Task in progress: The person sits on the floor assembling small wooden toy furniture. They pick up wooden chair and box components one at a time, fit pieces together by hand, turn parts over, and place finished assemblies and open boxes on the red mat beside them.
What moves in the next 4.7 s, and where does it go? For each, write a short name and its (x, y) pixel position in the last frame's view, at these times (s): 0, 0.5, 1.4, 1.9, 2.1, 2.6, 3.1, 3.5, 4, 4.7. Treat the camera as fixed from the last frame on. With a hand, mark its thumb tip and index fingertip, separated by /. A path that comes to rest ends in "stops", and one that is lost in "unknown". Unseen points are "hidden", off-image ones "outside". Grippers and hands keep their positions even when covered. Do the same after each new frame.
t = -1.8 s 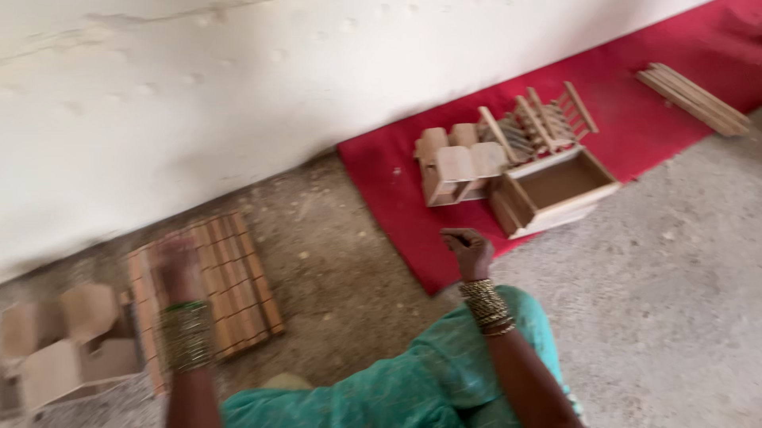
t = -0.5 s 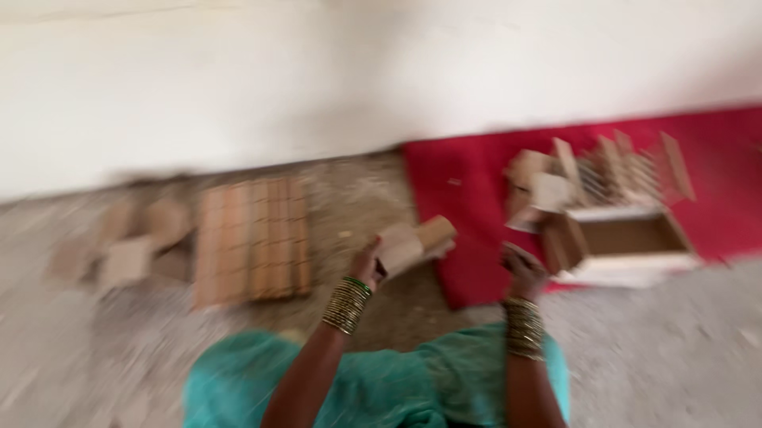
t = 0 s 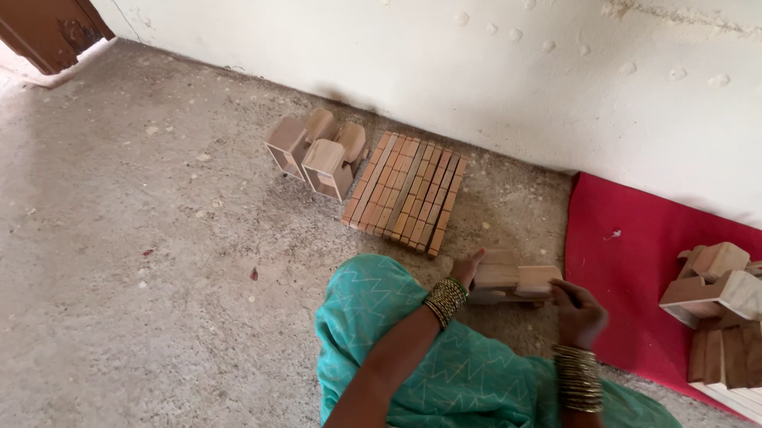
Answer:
wooden toy holder with angled compartments: (512, 281) (523, 284) (520, 284) (520, 282) (516, 282) (508, 283) (497, 282) (495, 281) (493, 281) (502, 283)
left hand: (489, 238)/(484, 260) (470, 230)/(493, 258) (470, 231)/(483, 265) (473, 228)/(487, 264) (459, 232)/(470, 247) (448, 240)/(464, 257) (466, 247)/(451, 269) (456, 251)/(445, 270) (454, 248)/(451, 269) (488, 322)/(486, 293)
right hand: (557, 286)/(559, 279) (491, 276)/(490, 267) (493, 252)/(495, 249) (502, 254)/(498, 239) (477, 269)/(471, 262) (457, 274)/(459, 269) (547, 277)/(548, 277) (534, 276)/(523, 263) (534, 282)/(536, 271) (548, 298)/(551, 295)

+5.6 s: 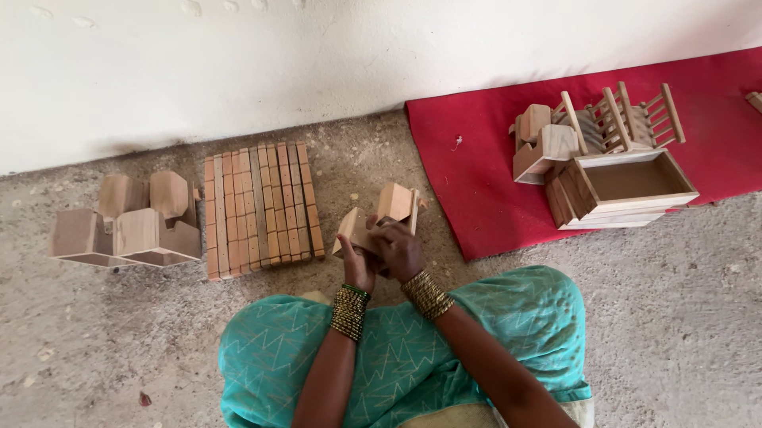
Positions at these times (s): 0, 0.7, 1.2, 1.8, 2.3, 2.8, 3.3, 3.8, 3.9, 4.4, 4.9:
wooden toy holder with angled compartments: (379, 224) (382, 224) (386, 227) (382, 225) (378, 226) (384, 225) (397, 229) (395, 238) stops
left hand: (336, 230)/(373, 218) (355, 234)/(378, 226) (359, 231)/(382, 223) (353, 231)/(375, 223) (339, 235)/(368, 222) (364, 231)/(361, 216) (353, 227)/(362, 227) (357, 226)/(366, 249) stops
right hand: (376, 237)/(374, 231) (372, 213)/(371, 210) (402, 243)/(400, 237) (396, 230)/(393, 226) (392, 253)/(391, 252) (429, 242)/(430, 239) (401, 243)/(403, 238) (403, 237)/(405, 222) (418, 212)/(419, 208) (408, 206)/(407, 205) (411, 207)/(412, 204)

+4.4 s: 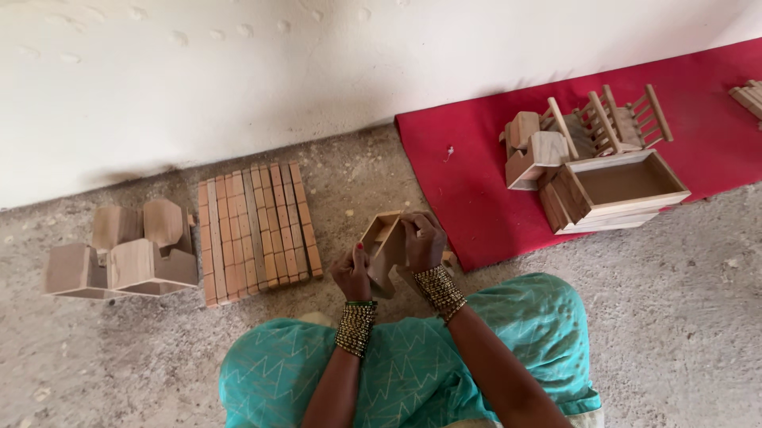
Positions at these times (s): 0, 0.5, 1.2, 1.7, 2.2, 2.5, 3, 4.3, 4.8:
left hand: (357, 244)/(361, 267) (357, 243)/(362, 267) (343, 246)/(358, 260) (366, 246)/(362, 257) (368, 248)/(362, 252) (368, 251)/(361, 256) (364, 251)/(360, 258) (351, 244)/(356, 274) (354, 241)/(353, 251)
right hand: (404, 219)/(403, 218) (407, 219)/(408, 216) (397, 257)/(399, 252) (420, 260)/(419, 258) (421, 249)/(427, 248) (425, 259)/(426, 260) (423, 265)/(422, 264) (441, 241)/(441, 239) (442, 236)/(439, 234)

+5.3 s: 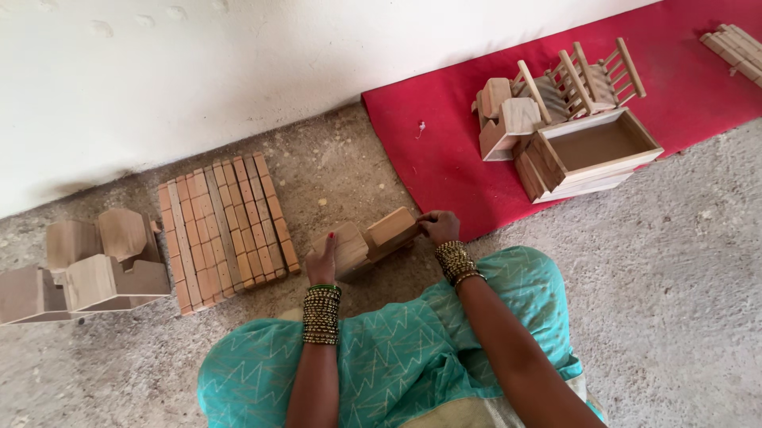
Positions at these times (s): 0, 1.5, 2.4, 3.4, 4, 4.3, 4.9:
left hand: (332, 227)/(330, 256) (333, 229)/(334, 244) (334, 225)/(331, 253) (347, 218)/(339, 246) (346, 200)/(325, 231) stops
right hand: (417, 214)/(414, 213) (423, 221)/(421, 219) (419, 218)/(416, 217) (422, 216)/(422, 213) (405, 233)/(402, 229) (403, 248)/(405, 247) (363, 244)/(361, 240)

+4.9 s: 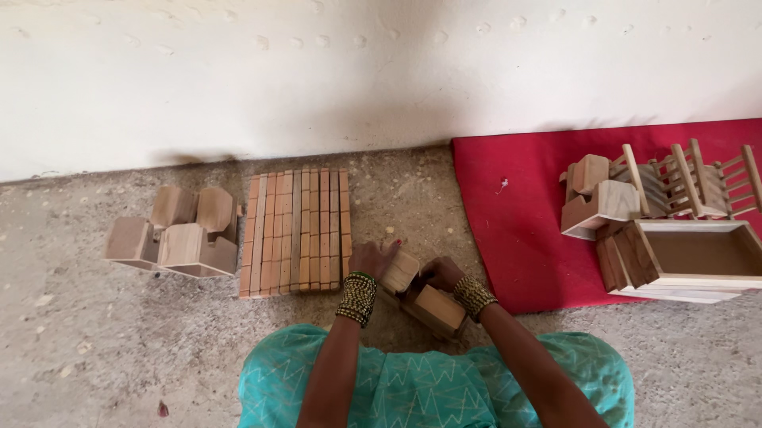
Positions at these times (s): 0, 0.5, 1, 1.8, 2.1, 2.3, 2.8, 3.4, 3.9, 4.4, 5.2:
wooden toy holder with angled compartments: (419, 295) (420, 293) (421, 293) (425, 270) (430, 273) (428, 273) (430, 271) (432, 270) (443, 263) stops
left hand: (403, 238)/(377, 260) (401, 239)/(379, 261) (403, 237)/(382, 264) (381, 270)/(394, 290) (394, 274)/(394, 305) (398, 275)/(397, 305) (397, 269)/(404, 295) (399, 264)/(409, 274) (418, 252)/(420, 283) (418, 254)/(423, 280) (437, 289)/(436, 243)
right hand: (412, 281)/(411, 276) (436, 292)/(433, 290) (430, 293)/(427, 290) (471, 249)/(470, 248) (457, 256)/(463, 254) (463, 245)/(464, 243) (450, 261)/(454, 261) (439, 263)/(444, 259) (436, 271)/(436, 263) (442, 271)/(438, 262) (457, 272)/(456, 270)

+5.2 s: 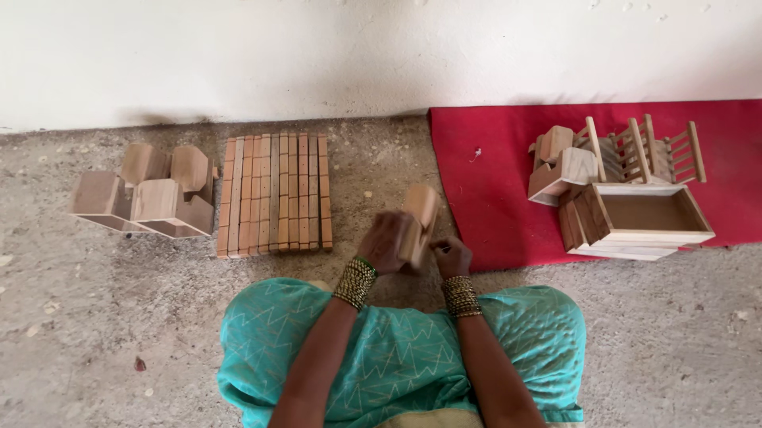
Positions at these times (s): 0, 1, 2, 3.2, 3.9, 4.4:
wooden toy holder with angled compartments: (416, 226) (381, 189) (149, 248) hidden (141, 250) (141, 250)
wooden toy holder with pale top: (560, 166) (560, 166) (560, 166) (554, 168) (536, 173) (430, 209)
left hand: (412, 254)/(413, 209) (389, 192)/(339, 173) (175, 239)/(118, 225) (374, 289)/(368, 255) (381, 285)/(379, 256) (393, 267)/(379, 235)
right hand: (432, 237)/(431, 235) (431, 234)/(430, 230) (435, 240)/(434, 238) (555, 186)/(558, 183) (536, 171)/(534, 174) (426, 224)/(423, 225)

